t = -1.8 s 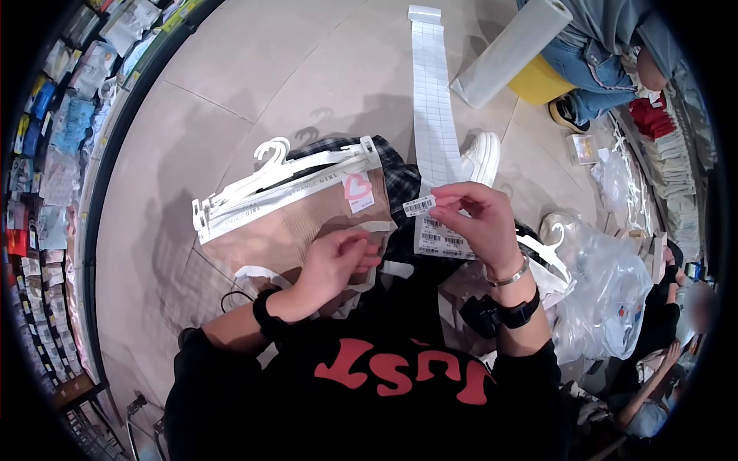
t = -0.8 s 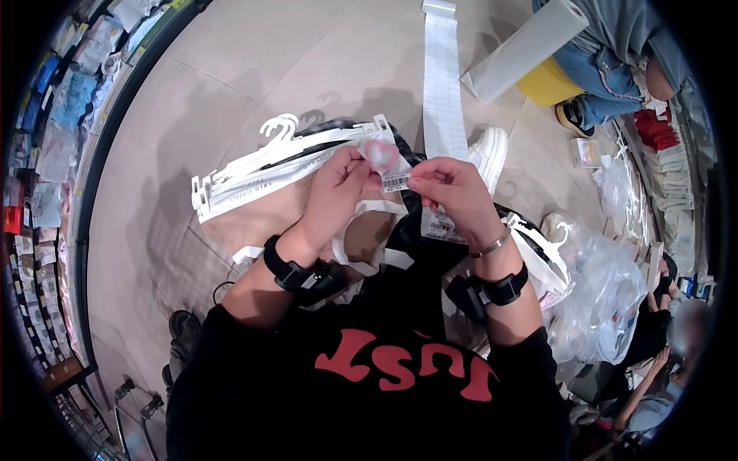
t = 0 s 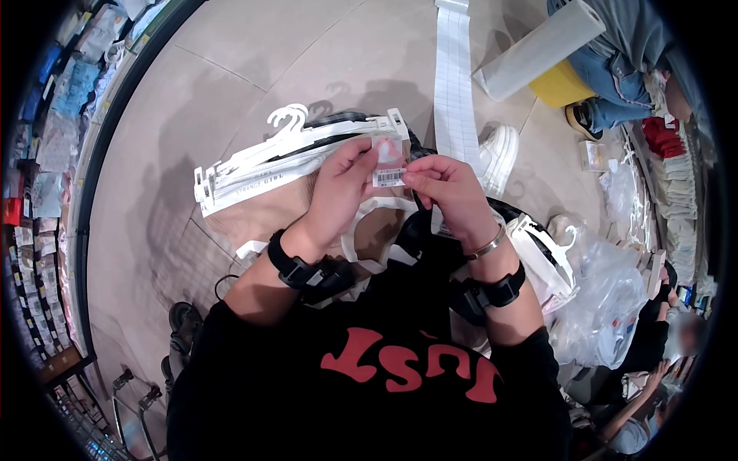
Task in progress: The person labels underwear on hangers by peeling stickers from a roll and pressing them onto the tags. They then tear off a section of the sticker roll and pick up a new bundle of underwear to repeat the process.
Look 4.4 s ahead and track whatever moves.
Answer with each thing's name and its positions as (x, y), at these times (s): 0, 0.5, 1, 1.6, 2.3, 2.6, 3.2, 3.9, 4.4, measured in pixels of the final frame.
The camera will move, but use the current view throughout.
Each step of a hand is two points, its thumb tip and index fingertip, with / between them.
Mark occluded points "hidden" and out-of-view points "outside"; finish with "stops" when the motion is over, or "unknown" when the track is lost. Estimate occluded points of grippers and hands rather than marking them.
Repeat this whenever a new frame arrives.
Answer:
tan underwear on white hanger: (300, 196) (299, 195) (299, 194) (301, 194) (298, 198) (312, 204) (315, 208) (305, 304) (570, 312)
small barcode sticker: (390, 176) (389, 179) (389, 179) (385, 178) (382, 188) (361, 189) (386, 185) hidden hidden
right hand: (406, 178)/(404, 173) (405, 179)/(403, 173) (404, 180)/(404, 176) (400, 179)/(415, 175) (410, 145)/(416, 126) (391, 135)/(402, 119) (400, 125)/(402, 110) (410, 275)/(412, 256) (646, 406)/(643, 392)

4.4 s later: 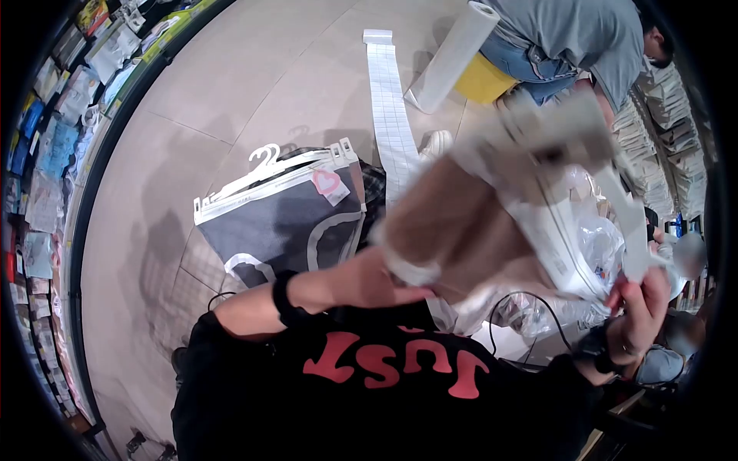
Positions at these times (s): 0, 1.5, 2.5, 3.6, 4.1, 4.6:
tan underwear on white hanger: (496, 225) (419, 205) stops
gray underwear on white hanger: (288, 221) (288, 221) (288, 221) (288, 221) (273, 219) (272, 217)
long strip of barcode stickers: (395, 150) (389, 164) (391, 169) (358, 140) stops
small barcode sticker: hidden hidden hidden (361, 164) (338, 169) (332, 181)
left hand: (427, 295)/(442, 276) (405, 222)/(412, 197) (406, 232)/(419, 207) (339, 226)/(324, 224) (316, 183)/(322, 174) (312, 175)/(327, 162)
right hand: (632, 280)/(622, 276) (425, 202)/(430, 185) (419, 189)/(426, 176) (379, 174)/(371, 163) (346, 173)/(344, 168) (343, 173)/(341, 174)

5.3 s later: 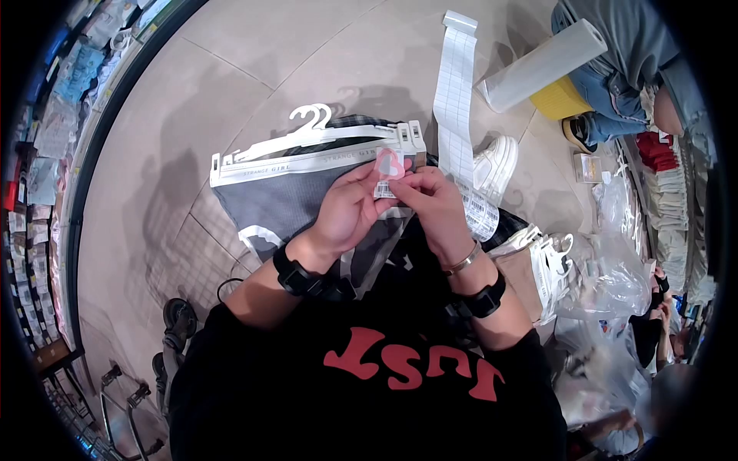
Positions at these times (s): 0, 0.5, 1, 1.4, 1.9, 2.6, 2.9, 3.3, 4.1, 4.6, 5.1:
gray underwear on white hanger: (309, 202) (309, 202) (310, 200) (311, 200) (310, 203) (299, 205) (315, 228) (346, 263) (518, 284) (548, 280) (548, 280)
long strip of barcode stickers: (455, 150) (455, 150) (455, 150) (455, 150) (455, 150) (455, 150) (455, 150) (455, 150) (455, 150) (455, 150) (481, 158)
small barcode sticker: (384, 189) (383, 190) (381, 195) (389, 193) (396, 204) (397, 221) (380, 220) (471, 315) hidden hidden hidden
left hand: (373, 167)/(395, 154) (373, 169)/(394, 154) (371, 174)/(393, 159) (374, 181)/(396, 164) (390, 190)/(408, 173) (347, 231)/(341, 195) (234, 168)/(233, 131) (192, 228)/(193, 160) (446, 309)/(460, 286) (454, 230)/(458, 207) (478, 192)/(465, 187)
right hand: (392, 187)/(393, 185) (391, 187)/(395, 187) (394, 189)/(424, 186) (398, 177)/(413, 179) (412, 147)/(417, 136) (395, 162)/(403, 147) (407, 176)/(417, 160) (545, 269)/(561, 249) (564, 325)/(564, 318) (596, 288)/(607, 283) (517, 212)/(517, 204)

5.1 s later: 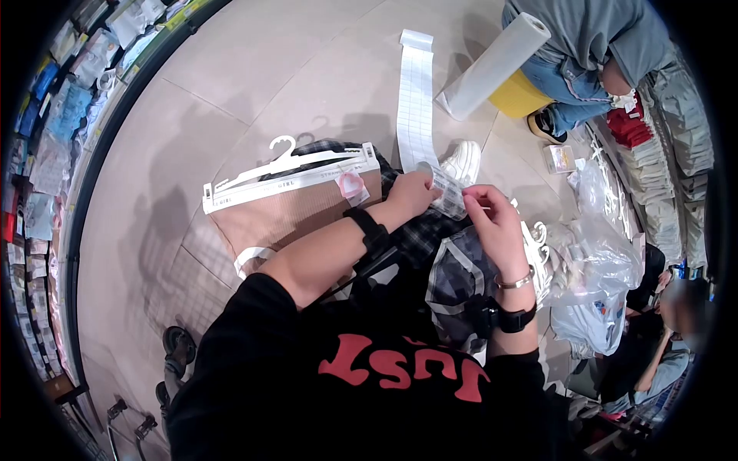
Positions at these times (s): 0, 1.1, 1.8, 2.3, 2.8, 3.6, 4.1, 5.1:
long strip of barcode stickers: (422, 159) (419, 176) (416, 178) (415, 178) (417, 178) (416, 181) (416, 161) (416, 161)
small barcode sticker: hidden hidden hidden hidden hidden (437, 173) (358, 199) (352, 206)
left hand: (438, 195)/(427, 192) (419, 230)/(429, 195) (419, 228)/(420, 190) (416, 227)/(416, 189) (416, 230)/(412, 188) (388, 219)/(381, 200) (361, 226)/(342, 181) (337, 182)/(336, 181)
right hand: (466, 203)/(467, 196) (442, 196)/(447, 176) (437, 192)/(439, 184) (435, 192)/(437, 184) (435, 196)/(437, 192) (448, 187)/(447, 182) (361, 201)/(368, 164) (358, 198)/(367, 197)

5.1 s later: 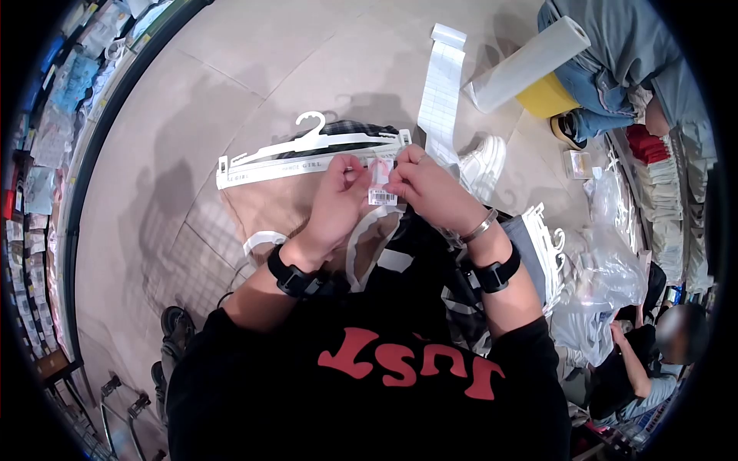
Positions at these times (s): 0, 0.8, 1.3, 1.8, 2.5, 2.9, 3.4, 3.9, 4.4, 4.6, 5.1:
tan underwear on white hanger: (306, 202) (305, 201) (305, 201) (307, 200) (309, 198) (329, 205) (548, 411) (532, 302) (527, 289) (525, 290) (504, 318)
long strip of barcode stickers: (441, 150) (441, 150) (441, 150) (441, 150) (441, 150) (441, 150) (441, 150) (441, 150) (446, 168) (461, 167) (638, 121)
left hand: (369, 169)/(368, 167) (370, 172)/(367, 169) (370, 174)/(365, 172) (367, 175)/(361, 174) (351, 181)/(348, 167) (265, 163)/(245, 163) (526, 387)/(512, 369) (533, 230)/(552, 182) (441, 221)/(453, 183) (468, 221)/(476, 182) unknown
right hand: (390, 188)/(399, 188) (385, 191)/(397, 189) (388, 184)/(403, 173) (368, 210)/(391, 174) (411, 187)/(403, 175) (557, 304)/(551, 286) (563, 421)/(574, 340) (528, 352)/(530, 347) (538, 303)/(554, 286) (558, 277)/(560, 267) (528, 284)/(532, 280)

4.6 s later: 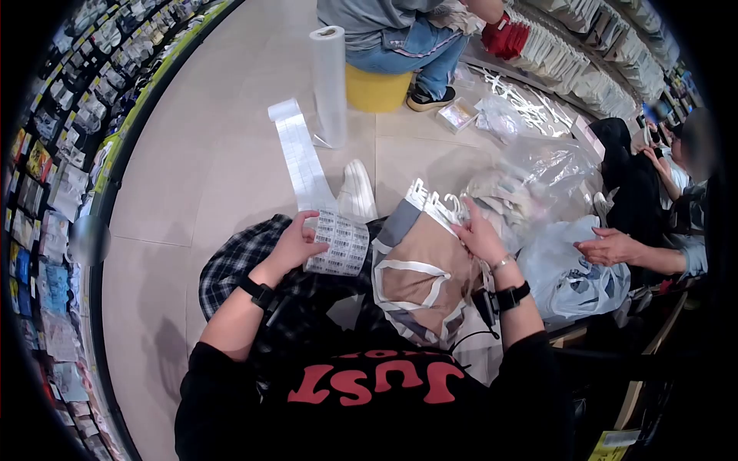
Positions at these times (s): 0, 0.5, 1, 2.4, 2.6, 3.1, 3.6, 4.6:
tan underwear on white hanger: (429, 263) (414, 299) (388, 321) stops
long strip of barcode stickers: (323, 210) (271, 108) (153, 118) (305, 258) (309, 266) (314, 265) (315, 269) (300, 252)
right hand: (457, 228)/(456, 218) (414, 258)/(419, 252) (261, 189)/(241, 137) (283, 202)/(288, 203) (285, 212)/(288, 214) (283, 219)/(290, 238) (282, 226)/(292, 240) (306, 222)/(318, 222)

